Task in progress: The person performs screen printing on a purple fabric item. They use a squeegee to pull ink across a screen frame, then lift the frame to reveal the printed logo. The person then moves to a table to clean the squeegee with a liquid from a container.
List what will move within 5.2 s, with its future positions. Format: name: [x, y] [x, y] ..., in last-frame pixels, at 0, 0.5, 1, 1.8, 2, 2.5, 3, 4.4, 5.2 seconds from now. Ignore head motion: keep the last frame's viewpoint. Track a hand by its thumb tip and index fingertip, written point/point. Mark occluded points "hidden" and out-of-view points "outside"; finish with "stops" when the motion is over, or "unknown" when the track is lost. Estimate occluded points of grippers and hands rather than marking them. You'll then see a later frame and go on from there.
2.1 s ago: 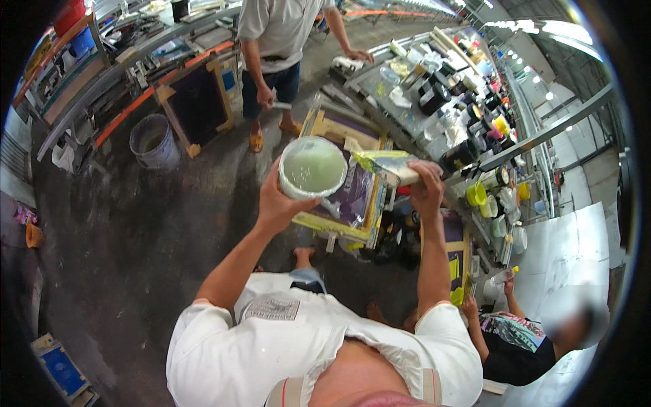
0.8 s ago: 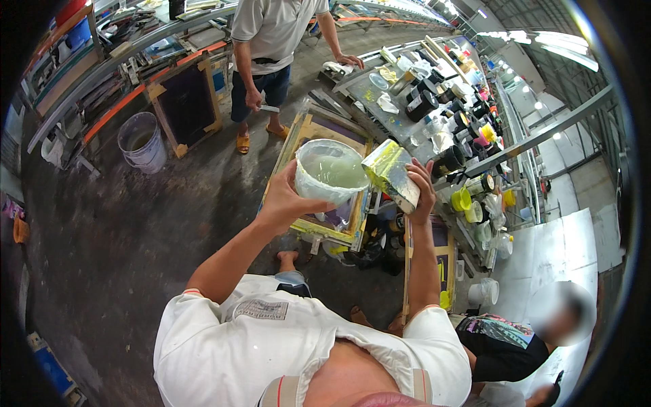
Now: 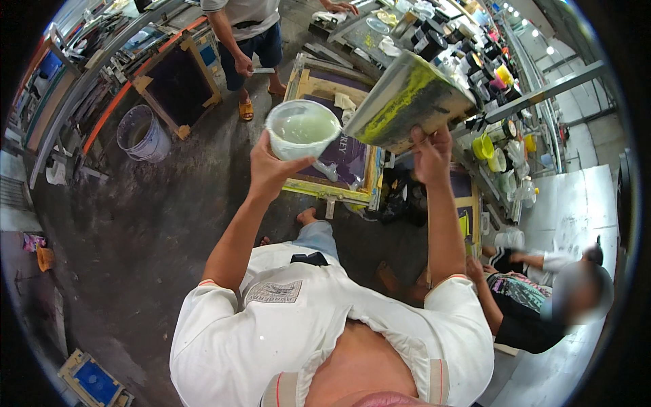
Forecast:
clear plastic ink tub: [302, 131] [245, 100] [258, 95] [269, 91] [270, 98] [276, 124] [325, 143] [290, 139] [331, 128]
yellow-stained wooden squeegee: [410, 103] [322, 142] [343, 152] [343, 153] [341, 158] [347, 122] [384, 114] [387, 127] [406, 143]
left hand: [312, 158]/[291, 126] [266, 125]/[238, 98] [277, 117]/[249, 93] [286, 113]/[260, 90] [287, 120]/[264, 99] [287, 143]/[270, 120] [329, 163]/[309, 134] [310, 178]/[272, 127] [347, 162]/[321, 125]
right hand: [412, 129]/[418, 113] [340, 143]/[327, 133] [353, 150]/[343, 140] [347, 151]/[340, 141] [344, 150]/[337, 146] [362, 125]/[358, 115] [392, 131]/[401, 113] [413, 139]/[420, 125] [403, 144]/[415, 130]

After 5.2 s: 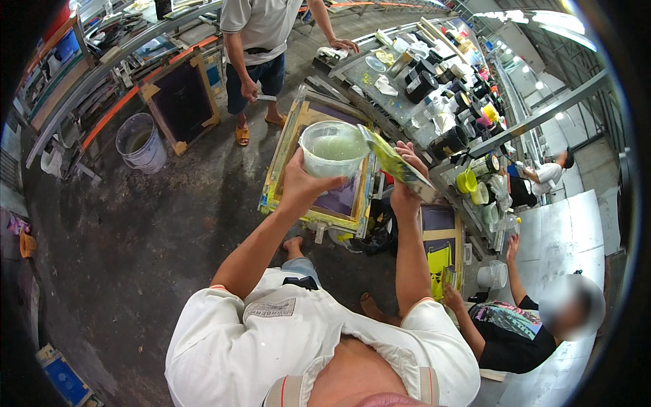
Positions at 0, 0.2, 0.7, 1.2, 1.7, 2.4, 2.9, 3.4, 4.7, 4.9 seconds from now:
clear plastic ink tub: [334, 150] [335, 154] [315, 160] [299, 155] [244, 120] [249, 116] [256, 109] [258, 119] [342, 146] [342, 142]
yellow-stained wooden squeegee: [397, 165] [394, 157] [417, 130] [408, 134] [316, 181] [322, 182] [316, 178] [313, 175] [417, 128] [413, 133]
left hand: [346, 179]/[325, 147] [345, 188]/[326, 150] [324, 192]/[308, 157] [307, 185]/[293, 155] [259, 148]/[236, 119] [261, 137]/[238, 115] [268, 131]/[248, 108] [272, 142]/[252, 118] [354, 172]/[336, 141] [355, 170]/[336, 137]
right hand: [395, 166]/[405, 154] [401, 162]/[407, 152] [418, 158]/[428, 144] [410, 156]/[414, 138] [331, 192]/[327, 180] [331, 187]/[326, 178] [323, 179]/[319, 169] [316, 169]/[311, 166] [417, 153]/[429, 140] [414, 156]/[428, 143]

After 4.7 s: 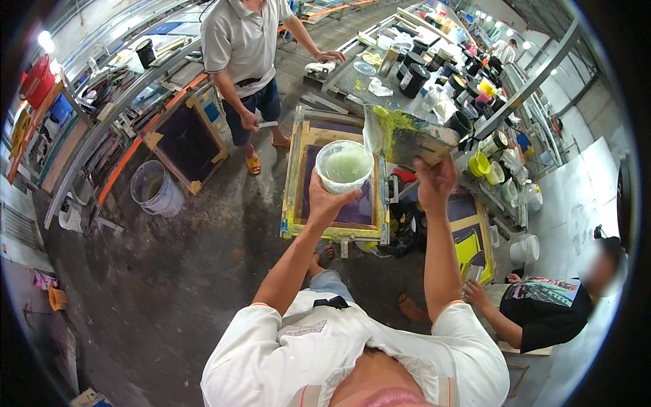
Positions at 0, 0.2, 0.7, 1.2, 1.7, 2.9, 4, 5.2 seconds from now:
clear plastic ink tub: [344, 167] [342, 164] [324, 160] [357, 156] [345, 155] [352, 172] [299, 147] [239, 168]
yellow-stained wooden squeegee: [409, 135] [406, 142] [409, 151] [428, 151] [422, 152] [416, 137] [404, 196] [324, 191]
left hand: [359, 190]/[337, 163] [359, 188]/[336, 160] [347, 190]/[323, 152] [373, 185]/[351, 153] [363, 192]/[342, 150] [365, 200]/[335, 162] [319, 174]/[296, 147] [256, 185]/[227, 169]
right hand: [414, 161]/[424, 144] [412, 165]/[423, 148] [425, 165]/[434, 150] [424, 166]/[432, 157] [440, 160]/[443, 149] [434, 145]/[426, 141] [418, 195]/[413, 180] [335, 193]/[328, 186]

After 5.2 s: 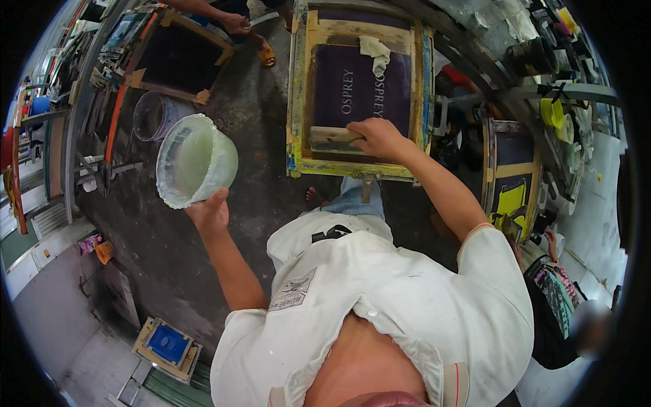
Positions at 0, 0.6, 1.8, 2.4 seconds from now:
clear plastic ink tub: [196, 162] [175, 123] [179, 131] [178, 127]
yellow-stained wooden squeegee: [341, 139] [352, 117] [376, 135] [352, 117]
left hand: [223, 189]/[184, 163] [192, 149]/[163, 129] [195, 152]/[173, 131] [192, 150]/[171, 130]
right hand: [356, 145]/[348, 131] [358, 114]/[354, 105] [389, 137]/[382, 121] [357, 116]/[349, 101]

